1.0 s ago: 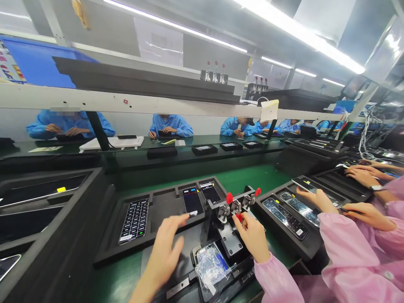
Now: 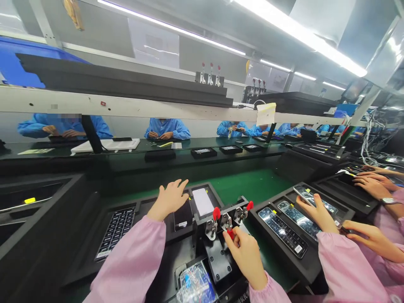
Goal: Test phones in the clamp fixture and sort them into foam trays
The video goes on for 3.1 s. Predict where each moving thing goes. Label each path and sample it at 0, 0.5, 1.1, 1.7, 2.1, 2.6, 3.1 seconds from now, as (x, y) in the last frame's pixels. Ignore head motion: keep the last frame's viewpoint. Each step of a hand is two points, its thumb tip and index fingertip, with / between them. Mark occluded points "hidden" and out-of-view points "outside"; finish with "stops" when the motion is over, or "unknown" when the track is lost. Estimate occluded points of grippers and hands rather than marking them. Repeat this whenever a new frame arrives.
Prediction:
smartphone with protective film: (196, 285) (204, 288) (216, 288) (220, 282) stops
black sliding fixture carriage: (198, 290) (209, 297) (220, 296) (223, 288) stops
red-handled toggle clamp: (230, 233) (239, 219) stops
red-handled toggle clamp: (250, 205) (250, 204) (243, 225) stops
left hand: (185, 193)/(188, 182) outside (199, 299)/(203, 273) (188, 299)/(191, 293) stops
right hand: (226, 233)/(235, 245) (246, 208)/(246, 198) (246, 244)/(243, 228) unknown

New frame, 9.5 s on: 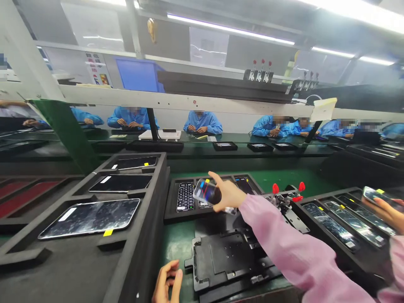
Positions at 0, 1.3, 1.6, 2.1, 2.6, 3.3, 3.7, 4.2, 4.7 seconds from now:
smartphone with yellow tab: (207, 192) (243, 250) (240, 250) (241, 248) (244, 248) (253, 245) stops
black sliding fixture carriage: (223, 258) (223, 258) (223, 258) (230, 260) (234, 259) (248, 255) (248, 253) (249, 251) (253, 249)
red-handled toggle clamp: (275, 189) (275, 189) (275, 189) (275, 189) (274, 188) (281, 206) (267, 213) stops
left hand: (179, 270)/(177, 264) (221, 235)/(223, 233) (227, 228)/(227, 236) (226, 238)/(226, 245) (226, 235)/(226, 244) (237, 232)/(239, 237) (234, 236)/(236, 221) (232, 233)/(231, 223) (231, 230)/(228, 221)
right hand: (217, 211)/(213, 176) (257, 223)/(254, 206) (271, 218)/(269, 213) (281, 214)/(278, 212) (278, 196)/(276, 186) (289, 208)/(289, 197) (276, 235)/(276, 217) (289, 262)/(287, 265) (308, 243)/(311, 238)

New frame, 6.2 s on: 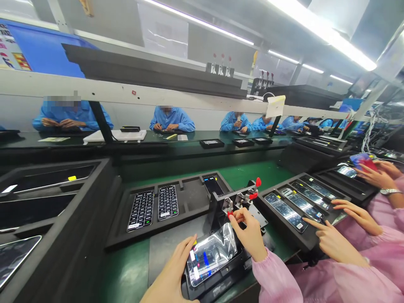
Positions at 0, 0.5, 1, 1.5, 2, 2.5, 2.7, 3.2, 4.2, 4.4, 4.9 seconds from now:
smartphone with yellow tab: (211, 255) (211, 255) (211, 255) (212, 256) (219, 253) (221, 250) stops
black sliding fixture carriage: (213, 262) (213, 262) (213, 262) (214, 263) (222, 260) (224, 256) stops
red-handled toggle clamp: (230, 215) (230, 215) (230, 215) (231, 215) (235, 189) stops
red-handled toggle clamp: (253, 196) (253, 196) (253, 196) (253, 196) (252, 192) (247, 212) (242, 209) stops
left hand: (191, 302)/(196, 239) (191, 300)/(196, 238) (191, 302)/(196, 238) (191, 301)/(195, 238) (209, 301)/(207, 234) (214, 290)/(210, 240) (214, 290)/(210, 242) (211, 290)/(207, 235) unknown
right hand: (232, 216)/(236, 220) (229, 217)/(235, 222) (229, 217)/(235, 223) (230, 216)/(235, 210) (255, 202)/(261, 187) (252, 221)/(248, 212) (247, 222)/(242, 213) (250, 217)/(249, 217) stops

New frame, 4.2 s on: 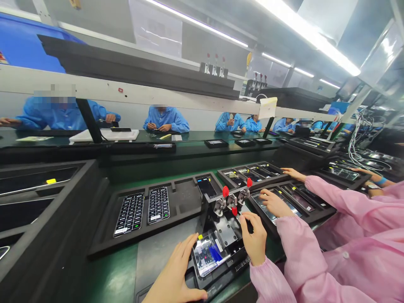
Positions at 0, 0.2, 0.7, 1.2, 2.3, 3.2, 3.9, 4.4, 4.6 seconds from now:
smartphone with yellow tab: (212, 252) (212, 252) (212, 252) (212, 252) (228, 245) stops
black sliding fixture carriage: (215, 259) (215, 259) (215, 259) (215, 259) (231, 252) stops
red-handled toggle clamp: (235, 211) (235, 211) (235, 212) (235, 211) (243, 194) stops
red-handled toggle clamp: (249, 183) (249, 183) (249, 183) (249, 183) (258, 196) (245, 205) stops
right hand: (243, 219)/(241, 219) (243, 219)/(242, 219) (242, 217)/(241, 217) (232, 211)/(237, 214) (269, 199)/(260, 189) (276, 252)/(272, 252) (277, 252)/(273, 255) unknown

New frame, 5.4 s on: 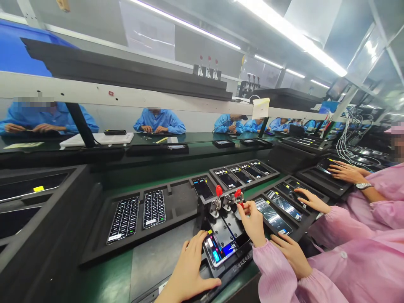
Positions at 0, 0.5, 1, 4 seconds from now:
smartphone with yellow tab: (221, 247) (217, 251) hidden (184, 201)
red-handled toggle clamp: (242, 205) (247, 186) stops
left hand: (216, 282)/(207, 233) (203, 287)/(204, 239) unknown
right hand: (240, 207)/(243, 208) (260, 213)/(266, 201) (220, 239)/(217, 236) unknown

